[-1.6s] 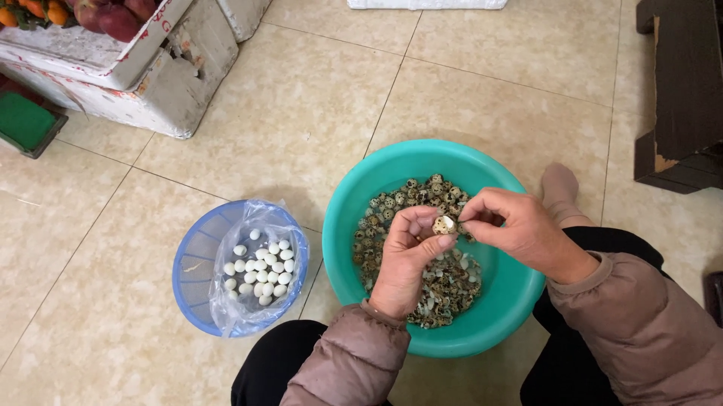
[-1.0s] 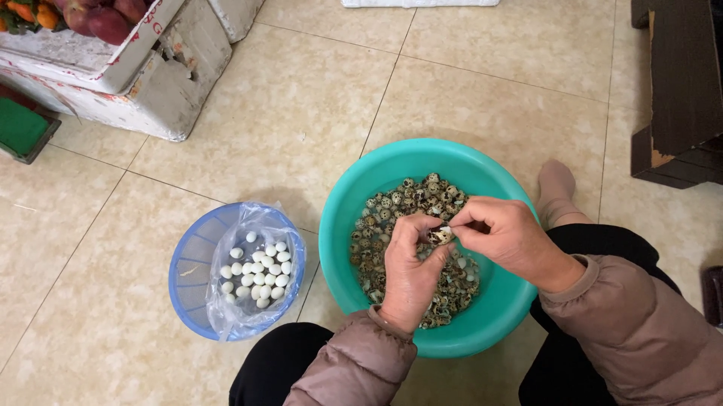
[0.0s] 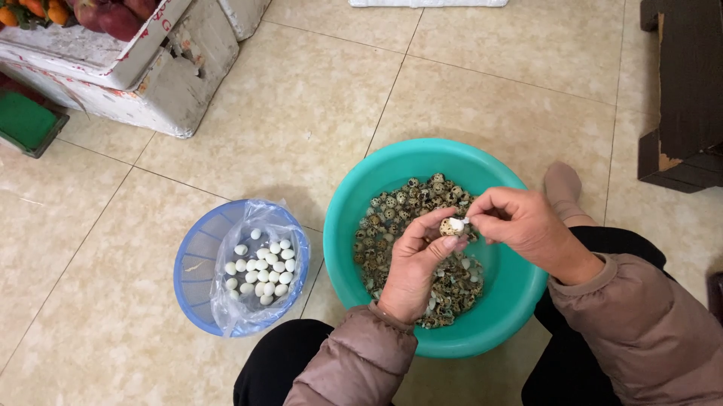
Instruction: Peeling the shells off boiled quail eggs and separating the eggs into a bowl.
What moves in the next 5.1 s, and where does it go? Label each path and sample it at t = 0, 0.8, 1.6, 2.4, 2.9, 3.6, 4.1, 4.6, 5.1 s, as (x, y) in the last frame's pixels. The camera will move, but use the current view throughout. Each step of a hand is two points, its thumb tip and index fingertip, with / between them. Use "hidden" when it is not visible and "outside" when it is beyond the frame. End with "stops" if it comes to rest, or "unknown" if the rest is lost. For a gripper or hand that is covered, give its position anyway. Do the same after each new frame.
left hand: (455, 238)/(451, 211) (449, 232)/(443, 207) (451, 230)/(448, 214) (458, 238)/(459, 208) (456, 240)/(462, 219) (467, 241)/(460, 215) (464, 239)/(452, 205) (465, 242)/(448, 214) (469, 248)/(449, 213)
right hand: (475, 222)/(472, 224) (472, 217)/(466, 218) (474, 212)/(482, 234) (491, 217)/(494, 222) (482, 228)/(479, 229) (479, 224)/(475, 233) (493, 215)/(492, 220) (475, 224)/(468, 228) (477, 220)/(480, 237)

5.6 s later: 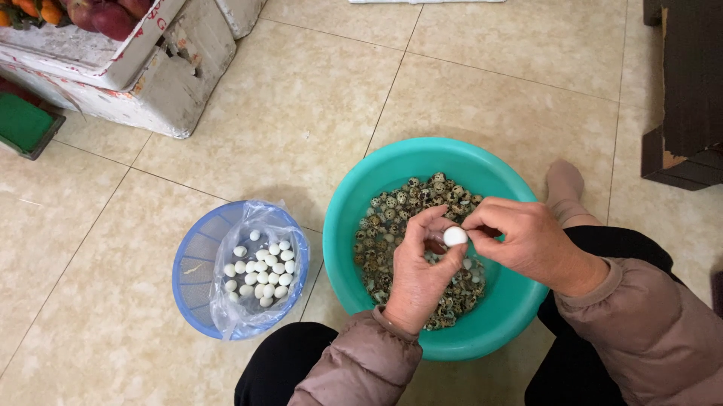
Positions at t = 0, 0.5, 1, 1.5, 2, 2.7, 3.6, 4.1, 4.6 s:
quail egg: (454, 237) (455, 227) (447, 228) (451, 233) (456, 233) (452, 235) (435, 228) (433, 231) (411, 232)
left hand: (465, 247)/(444, 211) (457, 240)/(437, 208) (455, 235)/(444, 219) (460, 245)/(452, 226) (456, 238)/(439, 213) (459, 244)/(448, 203) (438, 239)/(434, 214) (430, 242)/(431, 215) (402, 239)/(403, 216)
right hand: (475, 224)/(476, 239) (479, 223)/(476, 232) (477, 226)/(474, 230) (484, 223)/(468, 219) (474, 220)/(472, 234) (485, 203)/(491, 218) (529, 183)/(522, 181) (550, 174)/(544, 171) (514, 204)/(508, 200)

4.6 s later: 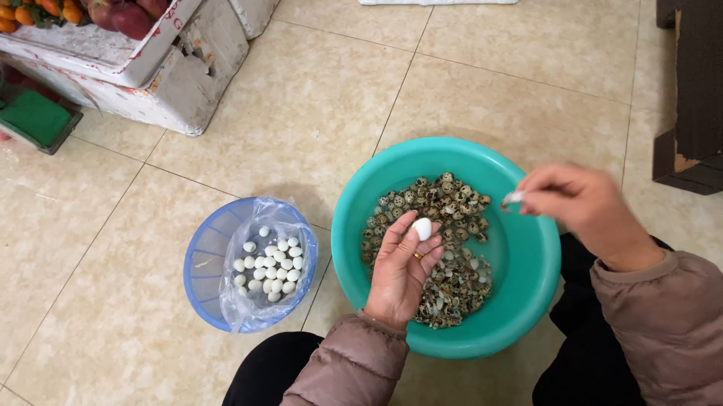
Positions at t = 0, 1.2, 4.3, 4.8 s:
left hand: (412, 235)/(413, 213) (323, 230)/(302, 211) unknown
right hand: (525, 202)/(519, 199) (477, 232)/(481, 237) (590, 152)/(574, 163) (507, 230)/(511, 230)

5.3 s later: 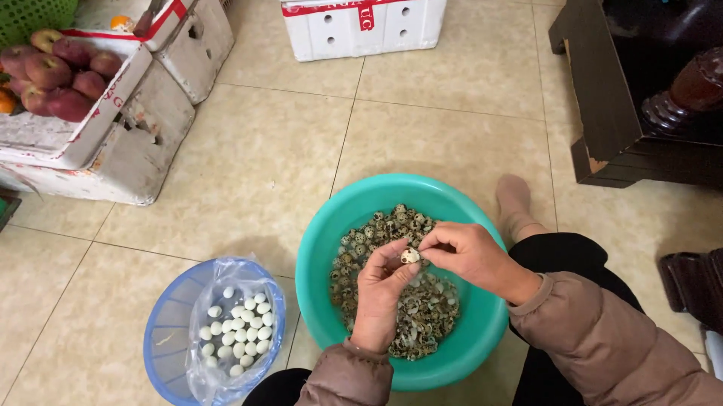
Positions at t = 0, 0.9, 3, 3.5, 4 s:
quail egg: (410, 256) (412, 250) hidden (420, 267) (422, 255)
right hand: (428, 256)/(424, 256) (437, 254)/(441, 255) (501, 189)/(494, 196) (439, 268)/(430, 256) (447, 250)/(449, 251)

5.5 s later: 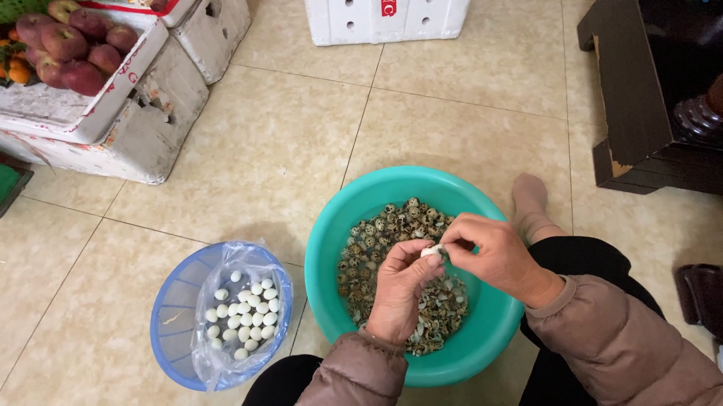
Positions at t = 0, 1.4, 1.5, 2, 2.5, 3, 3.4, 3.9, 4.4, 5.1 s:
left hand: (433, 261)/(430, 245) (437, 263)/(432, 252) (437, 263)/(433, 252) (424, 263)/(424, 236) (409, 251)/(417, 234) (422, 259)/(420, 238) (431, 264)/(423, 241) (433, 263)/(426, 244) (421, 259)/(421, 240) (428, 261)/(425, 249)
right hand: (451, 251)/(450, 250) (448, 252)/(446, 253) (448, 250)/(447, 251) (469, 223)/(467, 224) (448, 253)/(444, 243) (444, 250)/(438, 245) (445, 252)/(440, 246) (446, 253)/(448, 254) (456, 242)/(459, 242) (446, 254)/(444, 250)

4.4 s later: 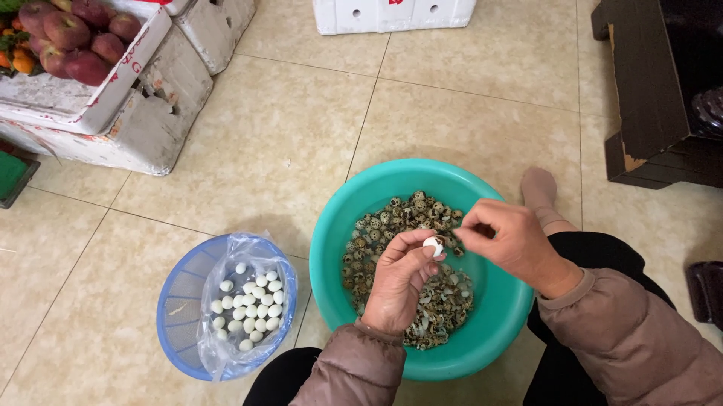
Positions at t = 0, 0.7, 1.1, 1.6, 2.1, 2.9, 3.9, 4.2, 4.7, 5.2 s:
quail egg: (433, 246) (435, 250) (437, 251) (436, 251) (437, 246) (432, 245) (436, 254) (436, 252) (432, 246) (333, 239)
left hand: (428, 252)/(429, 232) (435, 254)/(432, 242) (434, 254)/(435, 243) (436, 255)/(434, 243) (433, 255)/(430, 234) (430, 254)/(422, 222) (444, 268)/(432, 224) (448, 267)/(427, 223) (424, 250)/(412, 218) (328, 240)/(309, 223)
right hand: (464, 234)/(468, 235) (454, 246)/(452, 243) (455, 247)/(454, 246) (455, 250)/(450, 243) (457, 247)/(457, 247) (478, 232)/(478, 232) (455, 253)/(453, 249) (454, 252)/(454, 250) (466, 239)/(463, 240) (450, 260)/(456, 263)

